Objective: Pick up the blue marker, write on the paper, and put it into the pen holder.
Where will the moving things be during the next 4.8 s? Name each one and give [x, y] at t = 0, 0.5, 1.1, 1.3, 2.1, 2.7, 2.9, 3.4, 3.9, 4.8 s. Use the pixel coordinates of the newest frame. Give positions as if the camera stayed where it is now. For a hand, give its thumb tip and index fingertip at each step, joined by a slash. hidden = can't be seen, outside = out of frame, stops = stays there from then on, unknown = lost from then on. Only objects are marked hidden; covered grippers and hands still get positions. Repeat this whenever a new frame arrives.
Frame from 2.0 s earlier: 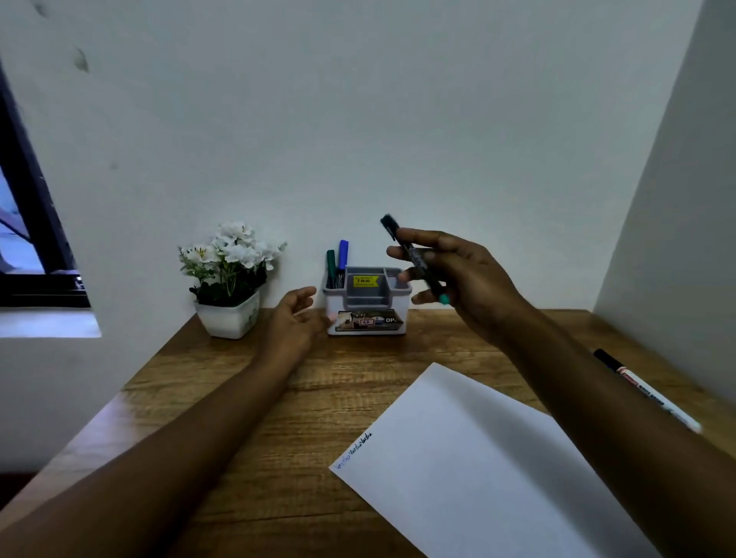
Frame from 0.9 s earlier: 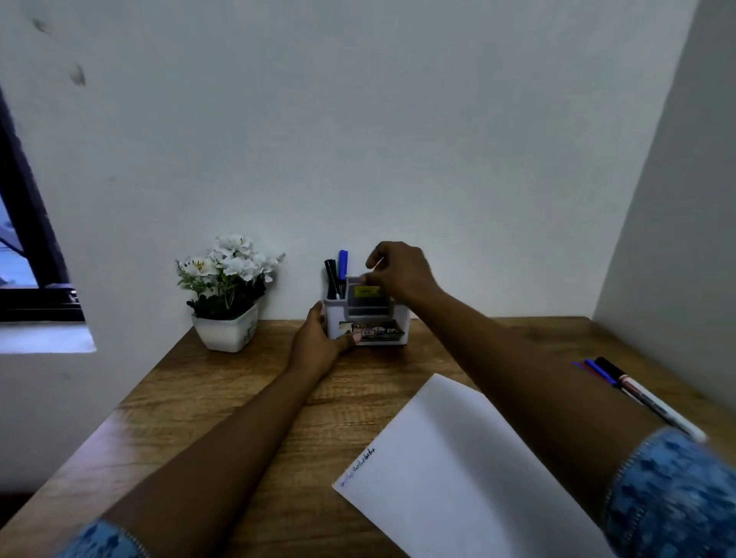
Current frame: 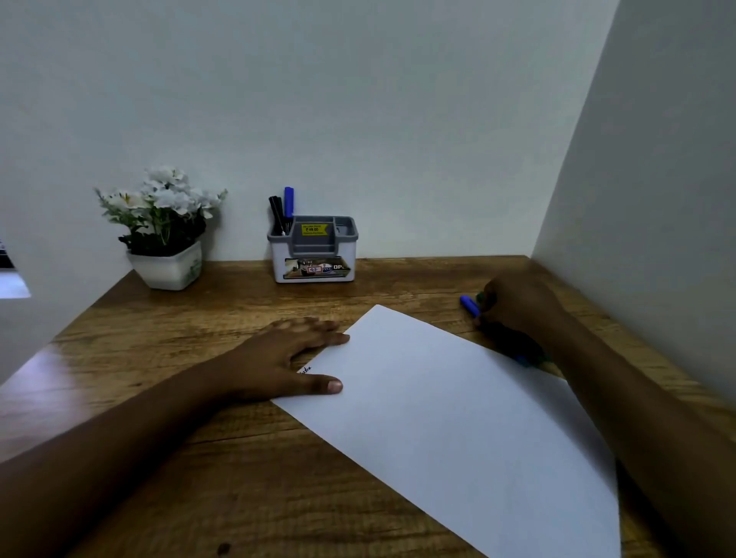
blue marker: [495, 329] [383, 317] [383, 302] [384, 303] [416, 249] [349, 314] stops
blue marker cap: [470, 306] [347, 322] [335, 304] [333, 306] [275, 347] [279, 387] stops
left hand: [340, 384]/[356, 333] [333, 302]/[351, 302] [341, 301]/[347, 304] [338, 303]/[343, 308] [290, 344]/[307, 333] [272, 391]/[299, 367] [278, 394]/[303, 374] [278, 397]/[310, 383] stops
right hand: [477, 323]/[487, 313] [382, 318]/[375, 315] [367, 303]/[363, 295] [365, 303]/[361, 296] [402, 269]/[376, 255] [318, 346]/[314, 342] [322, 349]/[321, 346] [318, 354]/[320, 348] [322, 351]/[323, 349] [320, 348]/[323, 347]

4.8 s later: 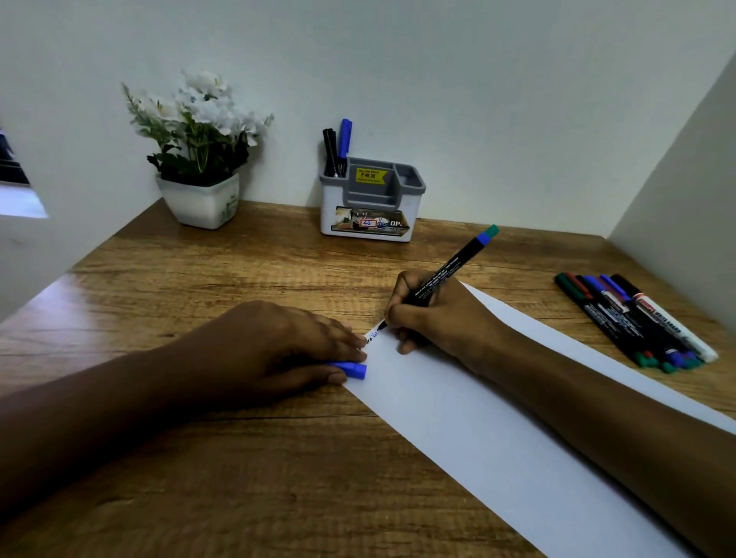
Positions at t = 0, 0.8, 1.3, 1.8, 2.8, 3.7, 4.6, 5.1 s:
blue marker: [439, 276] [442, 274] [466, 264] [527, 189] [500, 174] [460, 171] [332, 163] [332, 162]
blue marker cap: [348, 369] [348, 369] [349, 370] [369, 231] [425, 186] [452, 117] [324, 136] [325, 135]
left hand: [340, 374]/[374, 362] [339, 373]/[372, 359] [348, 374]/[378, 355] [360, 235]/[374, 241] [417, 183]/[419, 199] [360, 213]/[313, 169] [365, 208]/[330, 170] [361, 232]/[321, 198]
right hand: [383, 317]/[389, 317] [385, 310]/[395, 312] [398, 282]/[411, 285] [465, 194]/[433, 197] [457, 173]/[460, 181] [449, 164]/[455, 152] [325, 171]/[341, 158] [425, 188]/[433, 191]

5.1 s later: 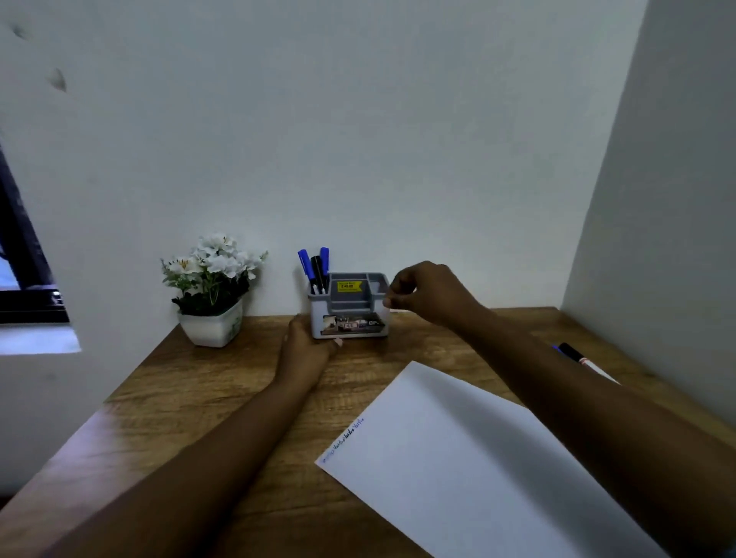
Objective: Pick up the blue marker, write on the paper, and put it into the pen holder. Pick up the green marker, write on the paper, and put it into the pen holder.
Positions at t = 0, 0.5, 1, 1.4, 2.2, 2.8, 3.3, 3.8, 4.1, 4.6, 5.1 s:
green marker: [548, 385] [548, 385] [527, 386] [460, 379] [500, 333] [473, 344] [413, 367] stops
green marker cap: [524, 361] [524, 361] [494, 369] [408, 375] [313, 311] [353, 428] [353, 450] stops
left hand: [342, 337]/[308, 312] [396, 440]/[396, 392] [398, 441]/[398, 391] [412, 380]/[413, 365] [318, 321]/[325, 310] [361, 435]/[374, 416] [347, 457]/[361, 432] [348, 456]/[364, 430] [346, 457]/[362, 430] [348, 455]/[365, 430] [351, 455]/[373, 432]
right hand: [385, 300]/[392, 301] [535, 351]/[534, 351] [510, 379]/[519, 378] [443, 379]/[437, 376] [484, 332]/[483, 327] [458, 323]/[437, 307] [376, 375]/[374, 379] [377, 408]/[375, 403] [376, 409]/[373, 404] [378, 406]/[377, 403] [378, 403]/[377, 401]

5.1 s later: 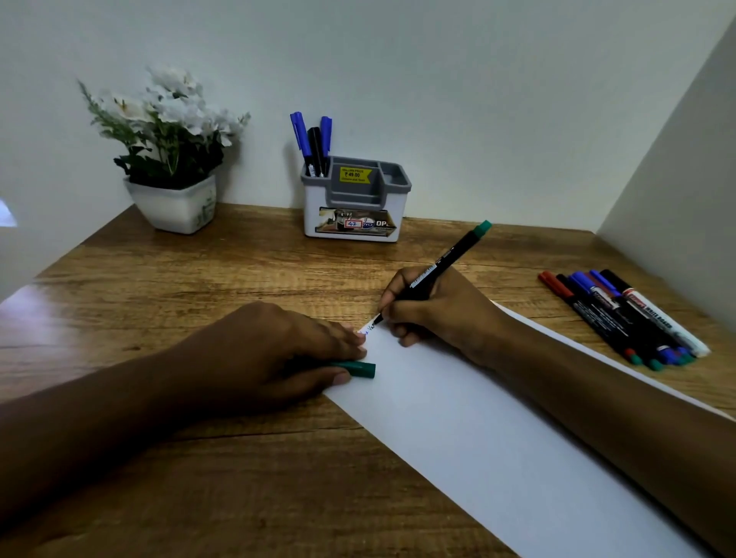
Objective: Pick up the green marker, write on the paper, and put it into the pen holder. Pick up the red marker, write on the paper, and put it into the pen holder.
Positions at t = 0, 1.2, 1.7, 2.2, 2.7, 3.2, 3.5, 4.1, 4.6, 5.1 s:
green marker: [432, 273] [437, 268] [464, 251] [544, 135] [547, 121] [540, 114] [529, 114] [356, 71] [304, 158] [306, 155]
green marker cap: [352, 368] [352, 368] [356, 356] [377, 209] [396, 161] [441, 151] [443, 115] [371, 6] [287, 123] [291, 121]
left hand: [348, 371]/[375, 345] [339, 372]/[363, 347] [356, 362]/[374, 343] [363, 207]/[373, 224] [386, 153]/[398, 184] [413, 155]/[421, 196] [350, 125]/[373, 146] [342, 203]/[309, 164] [337, 204]/[311, 168] [343, 233]/[313, 200]
right hand: [384, 312]/[382, 310] [386, 307]/[384, 307] [399, 272]/[402, 268] [473, 142]/[475, 155] [494, 120]/[469, 137] [472, 126]/[490, 153] [482, 139]/[467, 117] [349, 74]/[375, 45] [303, 170]/[313, 167] [386, 172]/[387, 162]

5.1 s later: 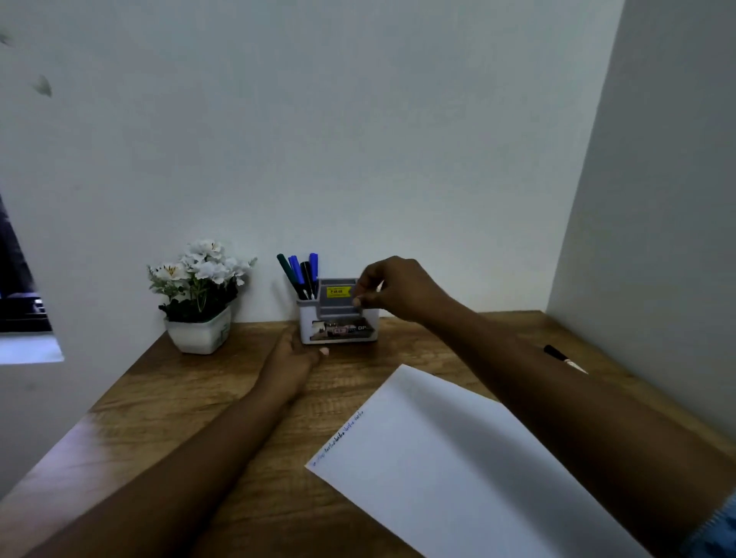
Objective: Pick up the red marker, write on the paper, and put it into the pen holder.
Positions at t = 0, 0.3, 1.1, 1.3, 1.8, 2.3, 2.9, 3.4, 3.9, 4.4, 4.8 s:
red marker: [533, 391] [533, 391] [466, 385] [433, 391] [422, 378] [465, 347] [474, 327] [410, 371] stops
red marker cap: [505, 367] [505, 367] [428, 377] [392, 391] [373, 376] [316, 344] [350, 438] [358, 450] [364, 454] stops
left hand: [330, 345]/[307, 321] [382, 440]/[379, 383] [391, 433]/[384, 364] [389, 394]/[397, 366] [374, 384]/[387, 372] [322, 354]/[339, 332] [360, 444]/[372, 430] [362, 465]/[379, 434] [356, 455]/[373, 427] stops
right hand: [356, 301]/[357, 293] [487, 344]/[489, 341] [456, 386]/[464, 383] [421, 393]/[424, 386] [413, 377]/[407, 372] [451, 347]/[446, 344] [472, 321]/[449, 300] [377, 390]/[371, 392] [373, 401]/[372, 399] stops

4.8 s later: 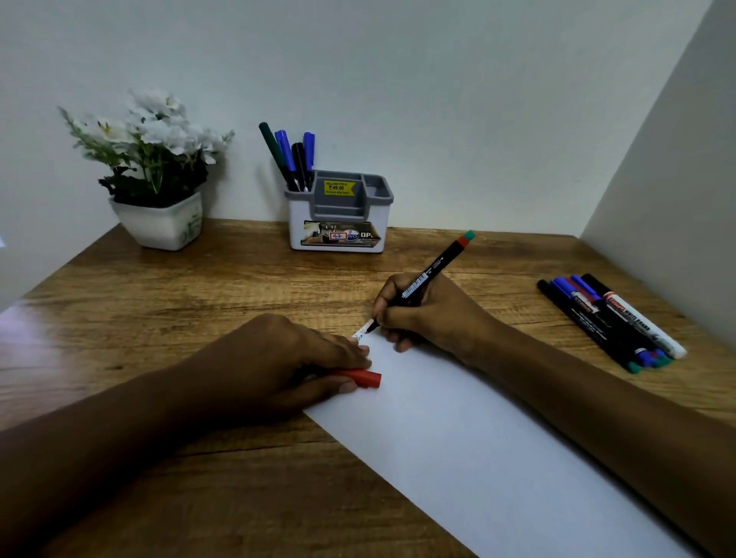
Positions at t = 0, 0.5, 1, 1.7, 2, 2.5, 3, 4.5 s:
red marker: [422, 281] [422, 275] [420, 277] [421, 273] [422, 275] [424, 269] [451, 261] [438, 213]
red marker cap: [358, 377] [357, 377] [356, 377] [356, 377] [356, 377] [356, 375] [352, 375] [348, 264]
left hand: [351, 381]/[373, 351] [351, 380]/[371, 351] [350, 381]/[365, 352] [350, 377]/[364, 353] [351, 380]/[363, 356] [352, 379]/[365, 354] [357, 383]/[376, 351] [351, 268]/[356, 281]
right hand: [376, 317]/[375, 315] [372, 306]/[370, 309] [372, 313]/[369, 315] [375, 309]/[372, 312] [376, 310]/[374, 313] [377, 305]/[375, 310] [398, 278]/[397, 277] [395, 220]/[397, 236]

